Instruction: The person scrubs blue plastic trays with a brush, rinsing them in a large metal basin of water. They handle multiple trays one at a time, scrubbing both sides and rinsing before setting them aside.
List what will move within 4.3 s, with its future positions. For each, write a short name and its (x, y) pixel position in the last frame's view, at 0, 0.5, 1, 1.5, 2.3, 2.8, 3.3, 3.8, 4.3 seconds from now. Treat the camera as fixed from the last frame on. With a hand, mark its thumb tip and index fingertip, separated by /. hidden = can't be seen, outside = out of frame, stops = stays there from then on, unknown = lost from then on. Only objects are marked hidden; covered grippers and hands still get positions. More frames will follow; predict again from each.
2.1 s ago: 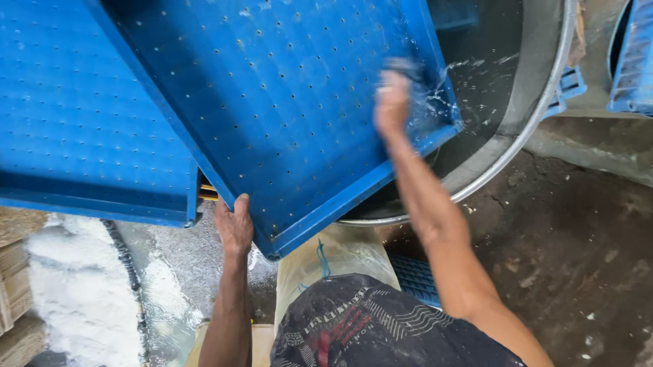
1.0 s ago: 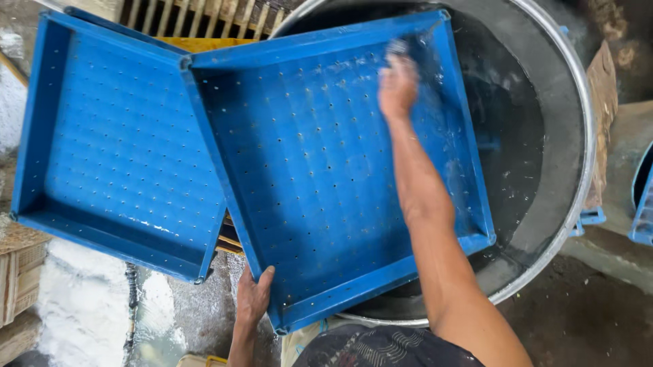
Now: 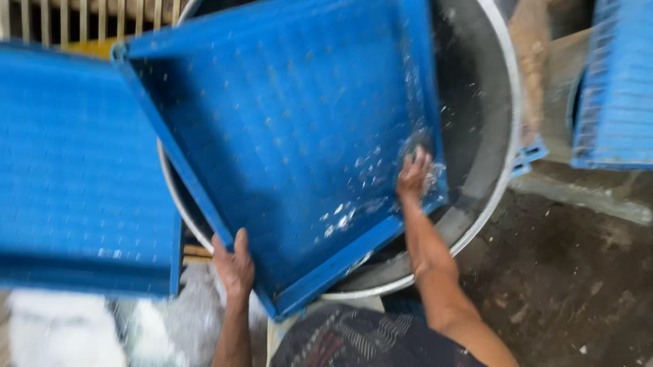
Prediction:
blue perforated plastic tray: (296, 143) (308, 144) (310, 146) (308, 148) (317, 164) (318, 187) (315, 162) (309, 157) (308, 138)
steel wool scrubber: (417, 145) (230, 182) (256, 205) (384, 59) (247, 262) (259, 265) (218, 244) (159, 115) (413, 167)
left hand: (240, 232)/(231, 229) (209, 207)/(223, 197) (213, 202)/(227, 201) (210, 192)/(218, 192) (203, 187)/(214, 178) (203, 197)/(224, 191) (155, 222)/(218, 187) (228, 230)/(197, 219) (332, 249)/(334, 245)
right hand: (406, 148)/(420, 137) (247, 203)/(235, 187) (270, 224)/(259, 208) (364, 68)/(377, 48) (246, 272)/(257, 269) (254, 269)/(262, 265) (212, 277)/(215, 253) (145, 136)/(145, 114) (406, 167)/(407, 162)

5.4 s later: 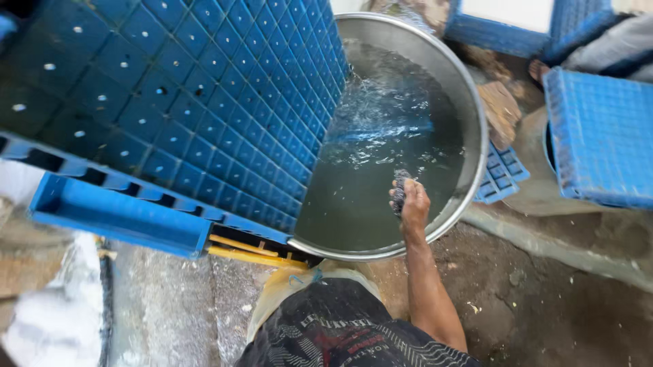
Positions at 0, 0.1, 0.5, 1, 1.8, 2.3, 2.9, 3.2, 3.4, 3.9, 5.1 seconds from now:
blue perforated plastic tray: (206, 128) (190, 126) (223, 174) (280, 164) (303, 161) (306, 156) (313, 158) (316, 156) (310, 152) (324, 163) (307, 145)
steel wool scrubber: (400, 191) (373, 189) (404, 180) (443, 168) (349, 156) (336, 164) (316, 193) (258, 162) (273, 220) (316, 237) (428, 183)
right hand: (407, 182)/(402, 181) (378, 180)/(373, 180) (354, 174)/(348, 183) (411, 153)/(418, 152) (341, 164)/(343, 160) (333, 173)/(337, 169) (314, 217)/(315, 214) (262, 183)/(267, 176) (264, 212)/(266, 201) (314, 248)/(315, 243) (409, 186)/(411, 187)

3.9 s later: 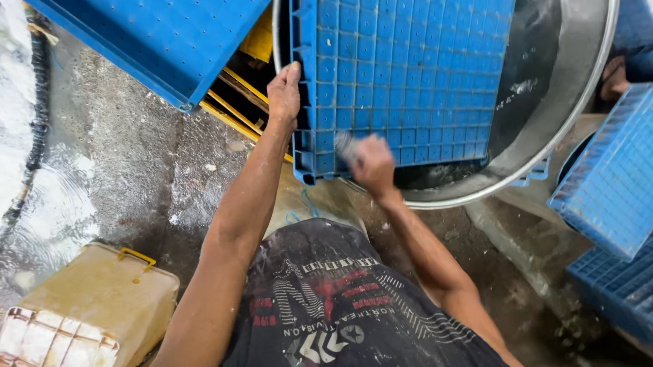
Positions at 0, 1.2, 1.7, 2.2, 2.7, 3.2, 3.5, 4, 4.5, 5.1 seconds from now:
blue perforated plastic tray: (403, 66) (383, 24) (372, 21) (332, 67) (369, 57) (367, 64) (346, 75) (334, 70) (344, 36) (324, 22)
steel wool scrubber: (346, 147) (483, 144) (449, 98) (465, 22) outside outside outside outside (494, 65) (465, 77)
left hand: (297, 50)/(308, 50) (276, 45)/(287, 56) (270, 45)/(278, 48) (216, 34)/(225, 46) (243, 46)/(245, 42) (243, 52)/(248, 49) (239, 60)/(245, 60) (227, 61)/(232, 62) (244, 45)/(250, 47) (201, 12)/(209, 13)
right hand: (338, 158)/(341, 153) (463, 138)/(463, 140) (465, 108)/(470, 107) (444, 39)/(455, 27) outside outside outside outside (496, 57)/(496, 64) (469, 75)/(470, 77)

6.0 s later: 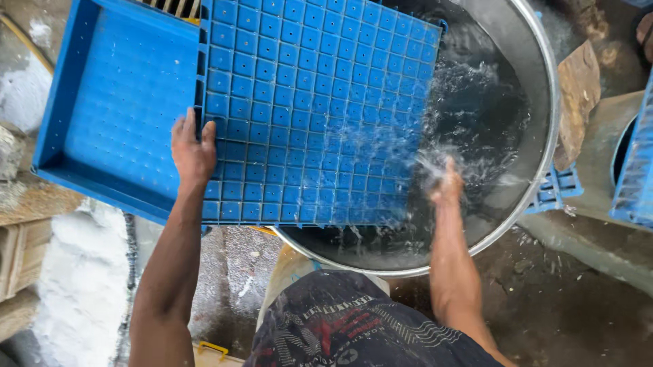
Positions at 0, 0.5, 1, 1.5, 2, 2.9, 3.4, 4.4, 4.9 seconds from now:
blue perforated plastic tray: (311, 117) (339, 106) (304, 117) (131, 200) outside (248, 330) (240, 322) outside (101, 335)
steel wool scrubber: (437, 168) (481, 176) (421, 190) (360, 203) (302, 215) (399, 154) (337, 222) (414, 176) (394, 217)
left hand: (216, 120)/(192, 101) (232, 118)/(212, 105) (184, 158)/(183, 143) (44, 363)/(34, 340) outside outside (205, 353)/(203, 348) outside (57, 349)/(41, 352)
right hand: (454, 143)/(445, 149) (470, 150)/(460, 155) (424, 173)/(406, 179) (306, 180)/(297, 185) (301, 220)/(309, 193) (393, 160)/(391, 143) (350, 226)/(335, 217) (411, 180)/(402, 173) (384, 223)/(381, 211)

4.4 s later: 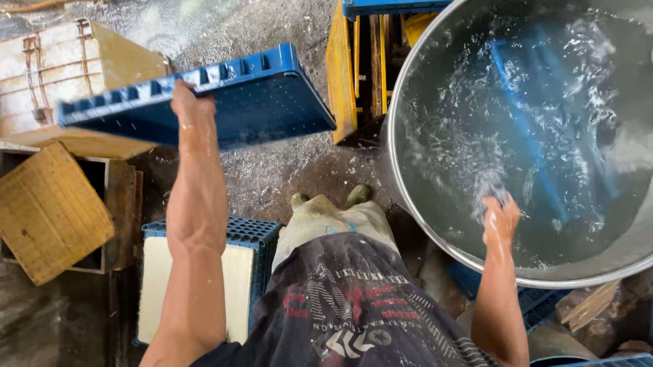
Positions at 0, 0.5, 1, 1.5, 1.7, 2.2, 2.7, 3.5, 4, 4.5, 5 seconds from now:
blue perforated plastic tray: (204, 107) outside outside outside outside outside outside outside stops
blue perforated plastic tray: (529, 133) (529, 133) (529, 133) (529, 133) (529, 133) (529, 133) (529, 133) (529, 133) (524, 156) (587, 178) outside
steel wool scrubber: (492, 198) (446, 196) (413, 165) (401, 166) (427, 84) outside (427, 145) (503, 132) (488, 123) (515, 109) (652, 11)
left hand: (184, 72)/(182, 66) outside outside outside outside outside (403, 32)/(406, 14) (440, 96)/(455, 89) unknown
right hand: (488, 197)/(488, 187) (437, 189)/(444, 183) (409, 169)/(416, 160) (392, 166)/(411, 167) (414, 88)/(444, 82) outside (443, 139)/(441, 140) (524, 137)/(515, 133) (504, 127)/(493, 132) (542, 116)/(546, 123) outside

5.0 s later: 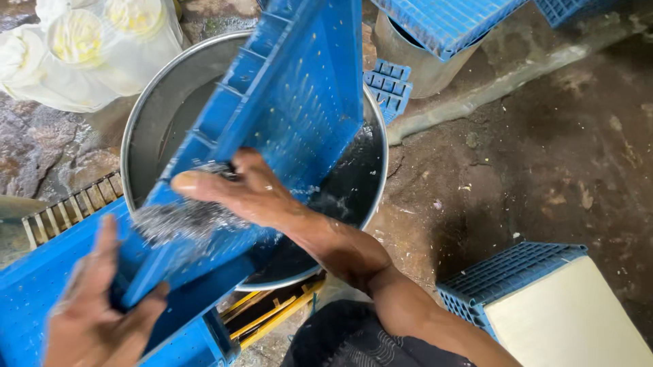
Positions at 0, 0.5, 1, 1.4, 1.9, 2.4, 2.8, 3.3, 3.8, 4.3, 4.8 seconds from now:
blue perforated plastic tray: (276, 143) (182, 207) (229, 214) (227, 214) (223, 199) (229, 197) (241, 213) (255, 225) (252, 210) (256, 210) (257, 224)
steel wool scrubber: (184, 214) (160, 270) (243, 301) (228, 142) (168, 181) (158, 238) (201, 150) (227, 131) (102, 187) (200, 115) (237, 114)
left hand: (160, 291)/(104, 220) (153, 321)/(110, 291) (219, 322)/(194, 305) (232, 325)/(207, 312) (231, 314)/(206, 308) (235, 311)/(211, 306) (243, 325)/(220, 318) (248, 337)/(223, 327) (249, 328)/(220, 318) (254, 327)/(235, 317) (249, 337)/(230, 327)
right hand: (190, 186)/(196, 173) (150, 254)/(135, 235) (263, 298)/(240, 295) (226, 161)/(211, 151) (186, 206)/(177, 204) (162, 234)/(153, 233) (197, 156)/(195, 152) (223, 129)/(225, 123) (118, 183)/(112, 173) (199, 136)/(196, 130) (217, 122)/(216, 114)

